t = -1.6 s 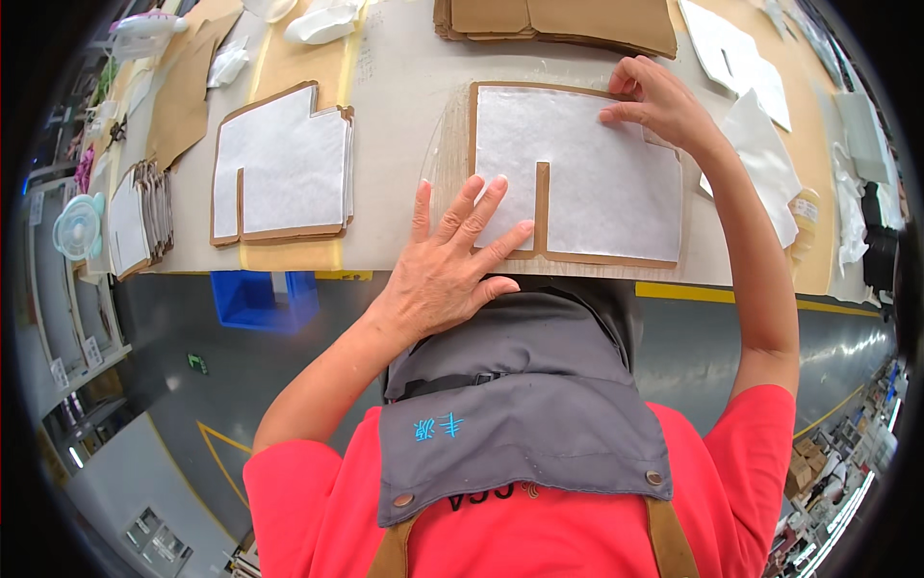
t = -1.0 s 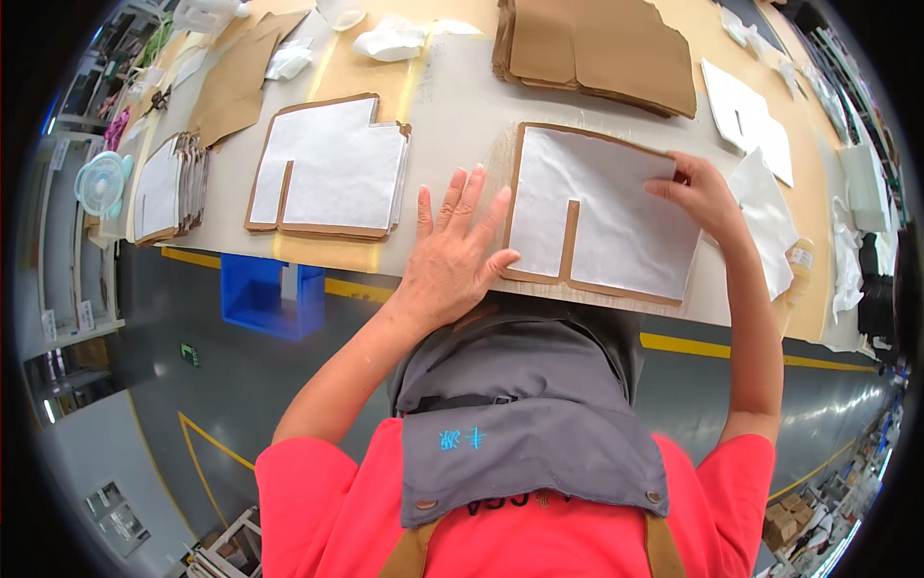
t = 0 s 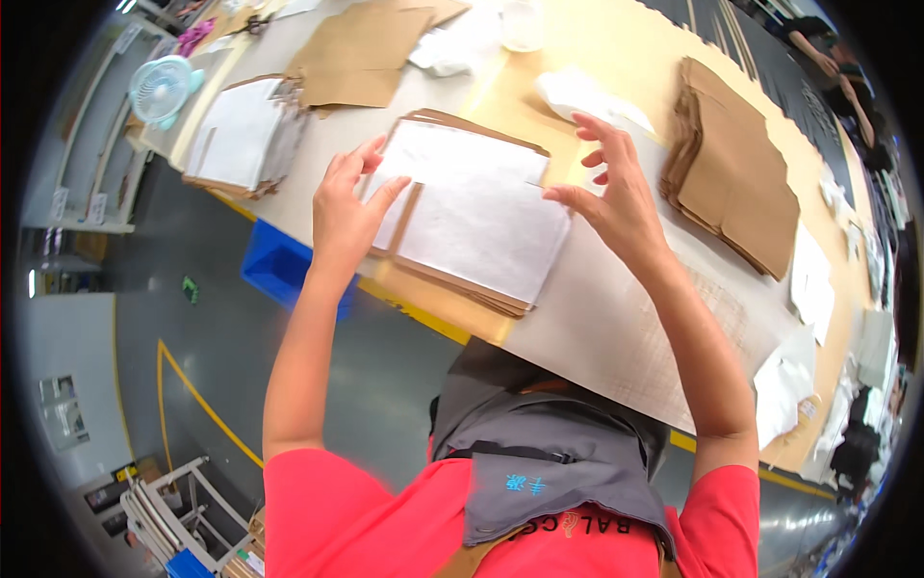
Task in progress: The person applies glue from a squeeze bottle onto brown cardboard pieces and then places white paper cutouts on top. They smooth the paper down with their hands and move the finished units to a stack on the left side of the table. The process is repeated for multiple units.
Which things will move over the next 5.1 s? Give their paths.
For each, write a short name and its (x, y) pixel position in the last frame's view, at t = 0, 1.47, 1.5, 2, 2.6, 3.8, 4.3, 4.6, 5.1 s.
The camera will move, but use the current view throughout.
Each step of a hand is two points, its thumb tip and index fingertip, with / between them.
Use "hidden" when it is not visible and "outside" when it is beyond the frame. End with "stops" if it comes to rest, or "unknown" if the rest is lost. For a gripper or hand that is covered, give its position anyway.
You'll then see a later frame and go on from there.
brown notched cardboard piece: (739, 168) (738, 172) (739, 173) (740, 173) (739, 175) (697, 334) (676, 344) (686, 351) (677, 343)
left hand: (398, 179)/(382, 139) (716, 535)/(760, 576) (715, 534)/(760, 574) (720, 531)/(745, 571) (698, 326)/(732, 330) (675, 290)/(675, 247) (627, 306)/(645, 262) (660, 325)/(689, 300) (677, 358)/(707, 325)
right hand: (540, 194)/(580, 121) (687, 210)/(699, 196) (688, 210)/(699, 197) (696, 191)/(705, 179) (695, 193)/(698, 190) (757, 324)/(755, 320) (724, 336)/(735, 327) (809, 374)/(824, 375) (807, 406)/(799, 401)

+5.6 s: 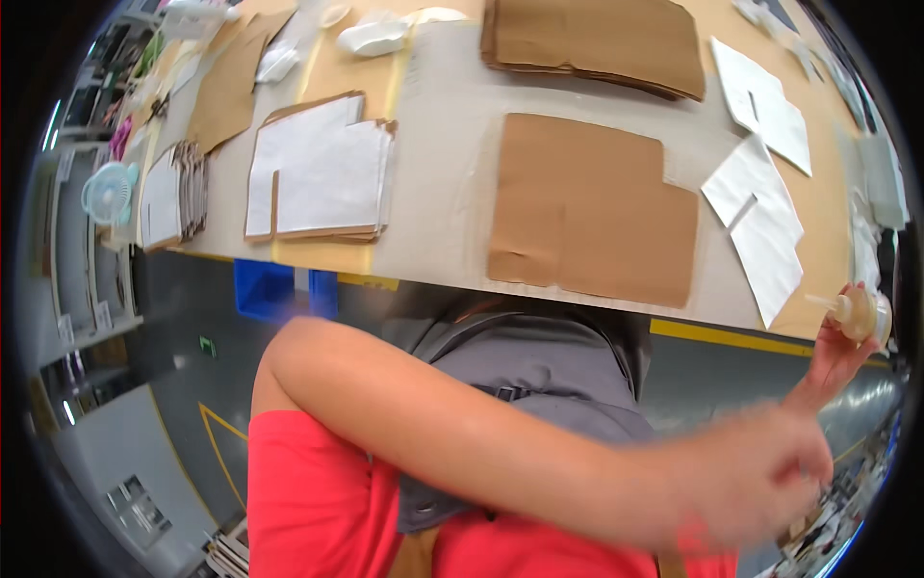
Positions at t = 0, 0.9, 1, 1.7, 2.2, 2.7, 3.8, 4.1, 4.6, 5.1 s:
amber glue squeeze bottle: (862, 315) (746, 216) (745, 205) (619, 168) (623, 178) (669, 198) (745, 213) (750, 229) (759, 265) (771, 278)
left hand: (795, 488)/(810, 461) (509, 272)/(518, 254) (512, 254)/(520, 231) (516, 239)/(519, 205) (516, 239)/(519, 205) (513, 239)/(517, 206) (498, 237)/(508, 204) (499, 235)/(509, 203) stops
right hand: (867, 340)/(860, 286) (767, 244)/(751, 199) (765, 238)/(748, 188) (567, 224)/(644, 130) (566, 239)/(649, 145) (614, 248)/(704, 176) (729, 223)/(779, 204) (737, 245)/(773, 214) (735, 276)/(793, 256) (763, 292)/(798, 268)

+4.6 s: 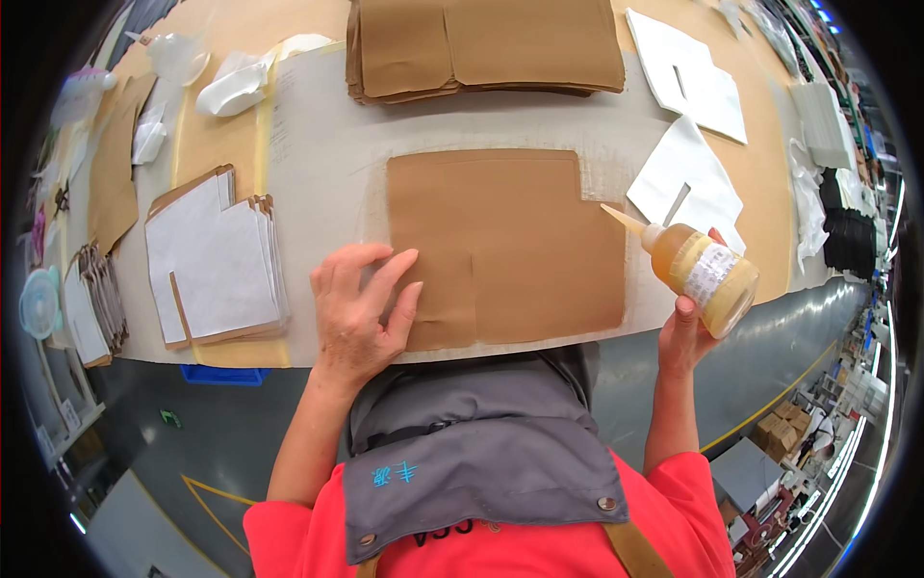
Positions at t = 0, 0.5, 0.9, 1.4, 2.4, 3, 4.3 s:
amber glue squeeze bottle: (703, 276) (717, 284) (714, 313) (708, 353) (670, 352) (625, 345) (627, 276)
right hand: (677, 299)/(740, 254) (709, 306)/(747, 264) (707, 338)/(745, 289) (696, 376)/(739, 330) (682, 372)/(679, 331) (638, 373)/(636, 314) (611, 318)/(666, 233)

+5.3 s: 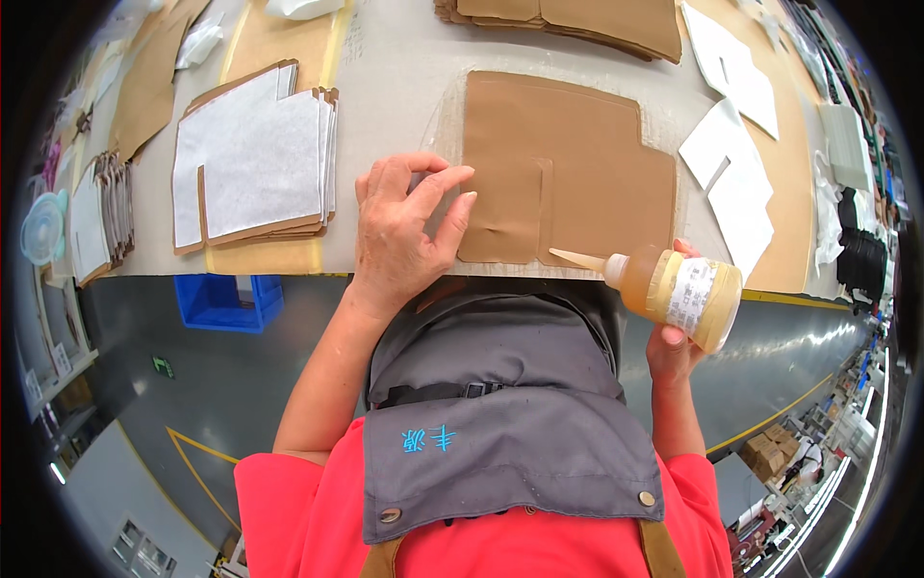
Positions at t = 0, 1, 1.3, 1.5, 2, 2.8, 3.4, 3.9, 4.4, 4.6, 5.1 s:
amber glue squeeze bottle: (679, 292) (668, 189) (667, 217) (666, 236) (646, 256) (619, 60) (602, 80) (602, 151) (600, 234) (623, 264) (661, 244)
left hand: (461, 201)/(467, 175) (464, 208)/(467, 182) (465, 204)/(468, 180) (464, 203)/(467, 180) (463, 202)/(464, 180) (450, 200)/(457, 169) (452, 202)/(461, 169) (447, 194)/(456, 166) stops
right hand: (660, 338)/(706, 254) (692, 227)/(701, 172) (691, 252)/(698, 190) (687, 271)/(694, 203) (658, 291)/(673, 214) (661, 95)/(639, 70) (647, 112)/(627, 88) (645, 183)/(632, 133) (614, 292)/(638, 182) (624, 326)/(672, 208) (660, 292)/(692, 195)

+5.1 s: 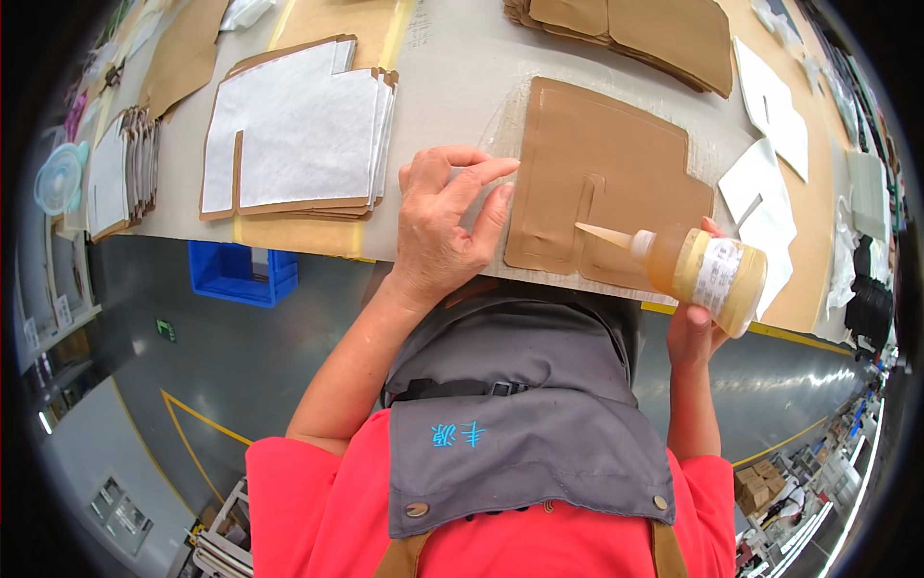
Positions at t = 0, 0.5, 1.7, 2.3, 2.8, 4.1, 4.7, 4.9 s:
amber glue squeeze bottle: (705, 273) (746, 241) (720, 309) (811, 254) (818, 262) stops
white paper cutout with slit: (759, 217) (759, 217) (759, 217) (759, 217) (768, 222) (618, 223) (634, 196) (632, 196)
left hand: (496, 189)/(510, 166) (495, 190)/(505, 166) (487, 185)/(503, 164) (462, 189)/(477, 165) (626, 171)/(655, 147) (540, 191)/(541, 167) (571, 151)/(573, 139) (570, 151)/(573, 141)
right hand: (692, 316)/(727, 227) (774, 263)/(746, 215) (716, 355)/(745, 268) (808, 237)/(832, 239) (766, 168)/(769, 168) (692, 268)/(684, 244) (699, 242)/(701, 219) (696, 242)/(699, 219)

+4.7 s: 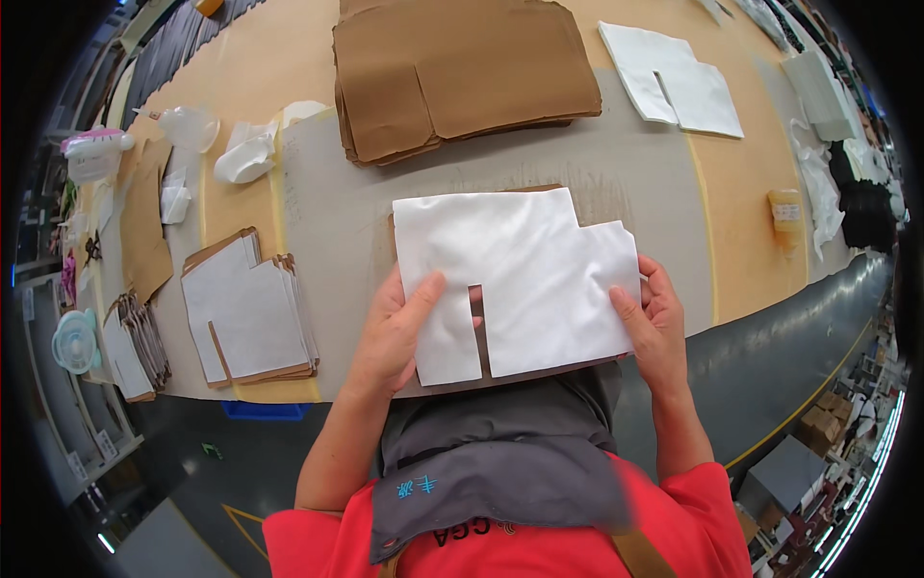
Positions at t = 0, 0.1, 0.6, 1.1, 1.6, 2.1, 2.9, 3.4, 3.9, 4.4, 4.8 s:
left hand: (440, 273)/(449, 250) (440, 273)/(451, 251) (440, 280)/(442, 253) (430, 295)/(399, 237) (433, 295)/(414, 248) (432, 291)/(413, 245) (426, 299)/(416, 257) (420, 283)/(444, 238) (410, 283)/(437, 232) (554, 290)/(588, 258) (565, 283)/(594, 254)
right hand: (614, 289)/(618, 257) (611, 290)/(616, 257) (609, 287)/(614, 255) (617, 285)/(621, 252) (618, 280)/(624, 250) (617, 285)/(620, 254) (615, 285)/(621, 253) (612, 287)/(617, 255) (619, 293)/(629, 253) (614, 296)/(633, 252) (618, 298)/(640, 255)

